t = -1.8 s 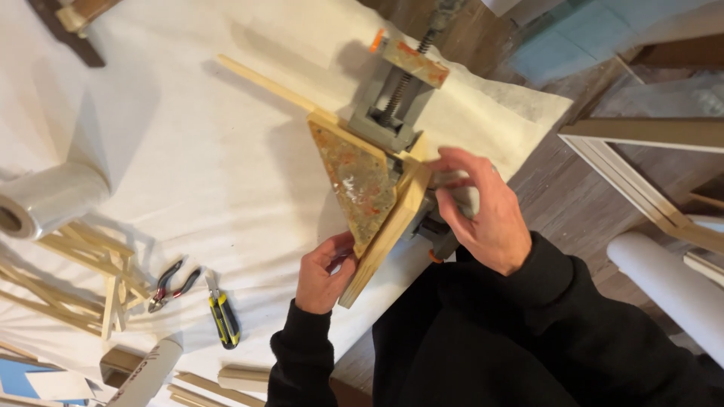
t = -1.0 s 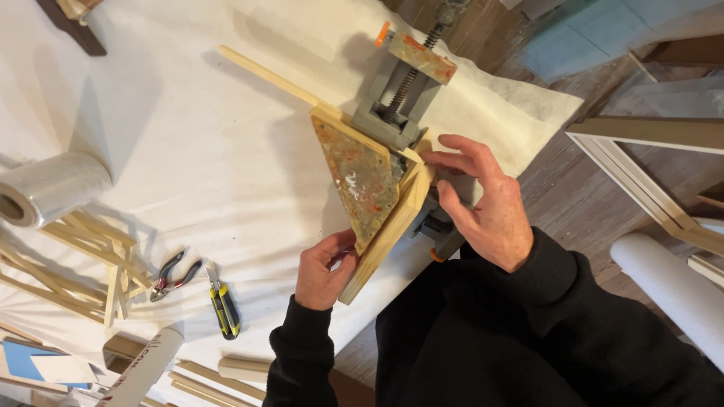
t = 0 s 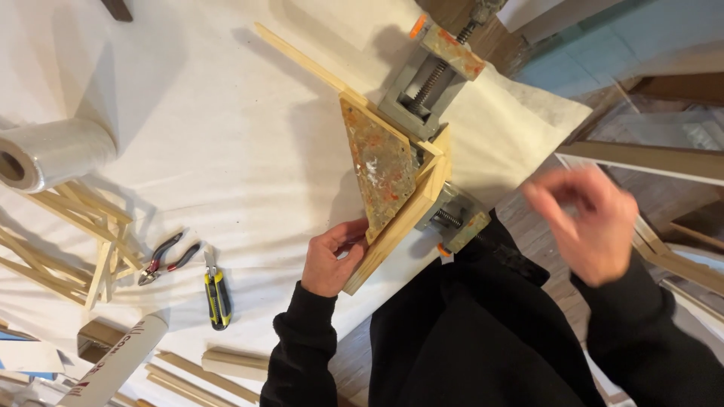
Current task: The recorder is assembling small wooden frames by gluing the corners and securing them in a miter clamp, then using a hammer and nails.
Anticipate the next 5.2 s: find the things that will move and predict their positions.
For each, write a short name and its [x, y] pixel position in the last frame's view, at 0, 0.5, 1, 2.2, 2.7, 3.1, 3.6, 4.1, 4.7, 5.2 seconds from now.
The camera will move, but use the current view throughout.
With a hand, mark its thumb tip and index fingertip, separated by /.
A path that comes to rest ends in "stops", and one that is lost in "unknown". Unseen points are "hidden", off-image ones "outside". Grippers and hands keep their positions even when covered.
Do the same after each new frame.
small gray strip of V-nails: hidden hidden hidden [332, 314] [332, 314] [332, 314] [337, 360] outside outside outside
short thin wooden frame strip: [399, 207] [398, 208] [397, 208] [424, 194] stops
thick mitered wooden block: [402, 224] [399, 227] [398, 224] [420, 209] stops
gray miter clamp with screw handles: [414, 136] [414, 138] [413, 131] [471, 117] [482, 126] [465, 133] stops
left hand: [362, 243]/[368, 220] [362, 246]/[367, 223] [359, 247]/[365, 223] [556, 231]/[557, 240] [536, 221]/[535, 234] [366, 309]/[339, 317] [345, 346]/[335, 343] outside outside outside
right hand: [532, 189]/[543, 187] [510, 277]/[524, 251] [528, 250]/[504, 260] [565, 6]/outside [562, 17]/outside unknown

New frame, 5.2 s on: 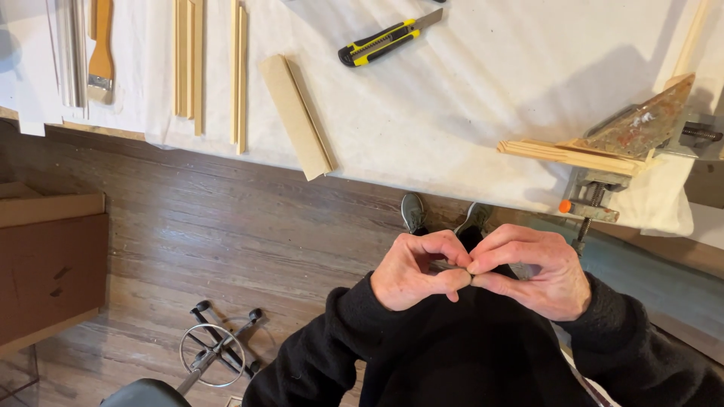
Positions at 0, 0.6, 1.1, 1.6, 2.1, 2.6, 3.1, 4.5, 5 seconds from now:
small gray strip of V-nails: [457, 269] [457, 263] [402, 150] [395, 150] stops
single metal V-nail: hidden [480, 272] [538, 242] [530, 247] [531, 275] [526, 295] [530, 335] hidden hidden
left hand: [467, 277]/[468, 273] [462, 269]/[469, 265] [406, 154]/[409, 148] [522, 257]/[539, 242] [526, 293]/[540, 278] [455, 308]/[455, 312] [526, 350]/[532, 334] [655, 180]/[665, 172] [652, 172]/[659, 164]
right hand: [480, 281]/[477, 266] [490, 280]/[496, 270] [550, 244]/[542, 238] [537, 249]/[527, 258] [532, 277]/[522, 281] [532, 295]/[528, 307] [537, 334]/[532, 328] unknown

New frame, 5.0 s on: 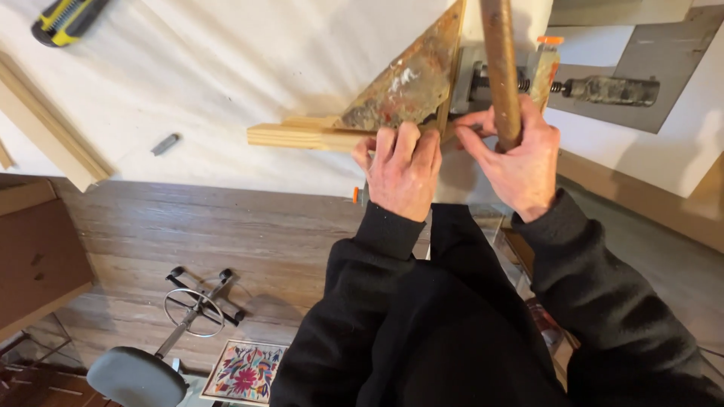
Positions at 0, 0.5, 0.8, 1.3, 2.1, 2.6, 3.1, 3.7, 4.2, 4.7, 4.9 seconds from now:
hammer with wooden handle: [500, 57] [467, 66] [471, 70] [591, 147] [495, 203] [492, 201] [505, 201] [514, 218] [495, 214] [514, 186] [501, 179]
left hand: [436, 143]/[435, 135] [436, 141]/[433, 135] [437, 145]/[433, 139] [436, 146]/[435, 141] [439, 149]/[437, 140] [438, 152]/[436, 142] [433, 154]/[433, 145] [425, 161]/[388, 117] [428, 167]/[397, 126] [421, 157]/[390, 119] [420, 159]/[391, 120]
right hand: [467, 128]/[494, 118] [448, 130]/[475, 122] [447, 130]/[476, 121] [538, 217]/[554, 220] [522, 281]/[532, 242] [522, 279]/[533, 241] [531, 282]/[544, 243] [531, 308]/[548, 279] [515, 297]/[532, 273] [510, 274]/[527, 249] [514, 273]/[530, 249]

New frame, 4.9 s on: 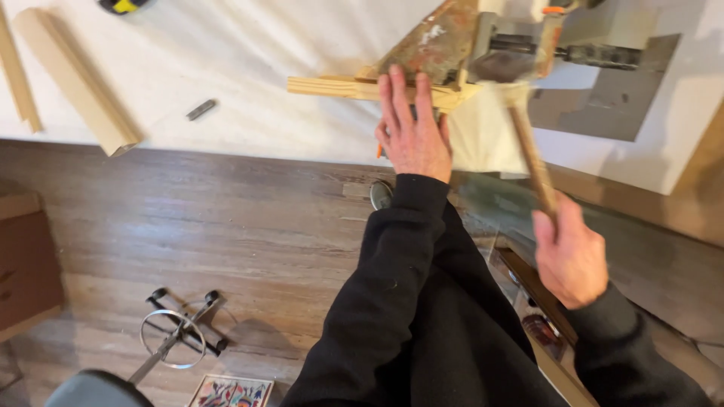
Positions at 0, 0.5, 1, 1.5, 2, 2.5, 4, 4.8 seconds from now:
hammer with wooden handle: [520, 127] [541, 131] [510, 125] [542, 129] [519, 137] outside hidden hidden
gray miter clamp with screw handles: [480, 57] [480, 57] [480, 57] [480, 57] [480, 57] [486, 91] [469, 91] [460, 65]
left hand: [444, 117]/[422, 73] [447, 117]/[424, 74] [448, 119]/[427, 74] [448, 118]/[428, 74] [450, 120]/[429, 74] [448, 219]/[412, 198] [399, 216]/[427, 228] [443, 135]/[371, 114]
right hand: [537, 214]/[550, 190] [541, 214]/[552, 191] [534, 211]/[548, 187] [542, 212]/[554, 189] [546, 209]/[557, 187] outside unknown

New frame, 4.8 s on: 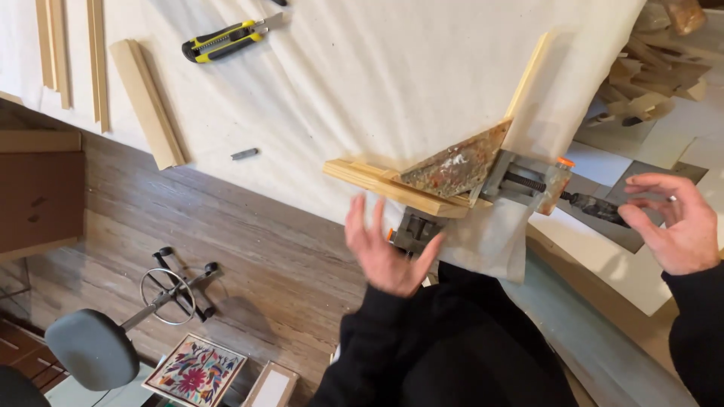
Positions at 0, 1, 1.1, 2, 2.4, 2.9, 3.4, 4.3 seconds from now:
yellow and black utility knife: [228, 40] [228, 40] [228, 40] [228, 40] [228, 40] [228, 40] [228, 40] [250, 58]
paint-stained triangular wooden plate: [462, 164] [418, 119] [416, 105] [430, 110] stops
thin wooden frame strip: [511, 113] [511, 113] [491, 116] [355, 258] [257, 334] [214, 161] [244, 118] [243, 116]
short thin wooden frame strip: [409, 185] [409, 185] [419, 185] [203, 306] [105, 353] hidden hidden hidden
left hand: [434, 235]/[376, 206] [420, 156]/[374, 102] [414, 141]/[376, 84] [194, 329]/[159, 299] [77, 391]/[25, 379] [182, 248]/[173, 239] [234, 191]/[226, 187] [251, 190]/[237, 182]
right hand: [621, 218]/[637, 191] [514, 121]/[530, 116] [503, 113]/[520, 108] [237, 330]/[235, 262] [131, 354]/[123, 295] [308, 299]/[307, 291] [328, 276]/[325, 266] [268, 67]/[247, 38]

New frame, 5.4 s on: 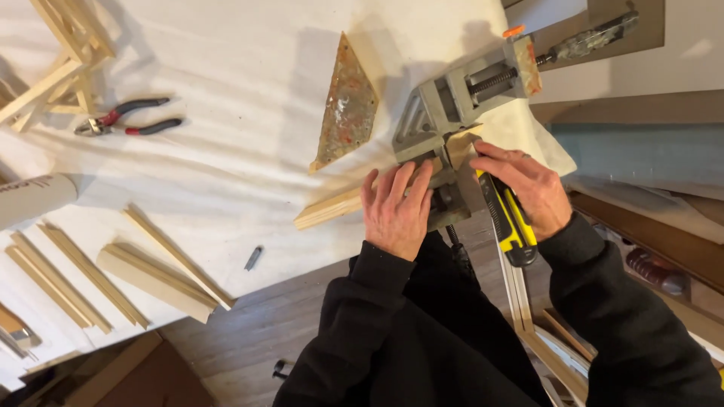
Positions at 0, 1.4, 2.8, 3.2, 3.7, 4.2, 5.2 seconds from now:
yellow and black utility knife: [505, 213] [506, 199] [502, 209] [509, 202] [515, 221] [507, 227] [195, 146]
thick mitered wooden block: [368, 193] [362, 196] [361, 199] [362, 205] [365, 203] [365, 210] hidden
left hand: [429, 195]/[428, 163] [424, 193]/[426, 163] [423, 196]/[425, 166] [424, 198]/[424, 167] [426, 199]/[426, 168] [420, 271]/[415, 273] [143, 366]/[141, 357]
right hand: [490, 193]/[476, 163] [479, 179]/[465, 160] [480, 186]/[463, 163] [486, 186]/[471, 164] [488, 197]/[474, 178] [467, 244]/[457, 225] [215, 167]/[195, 142]

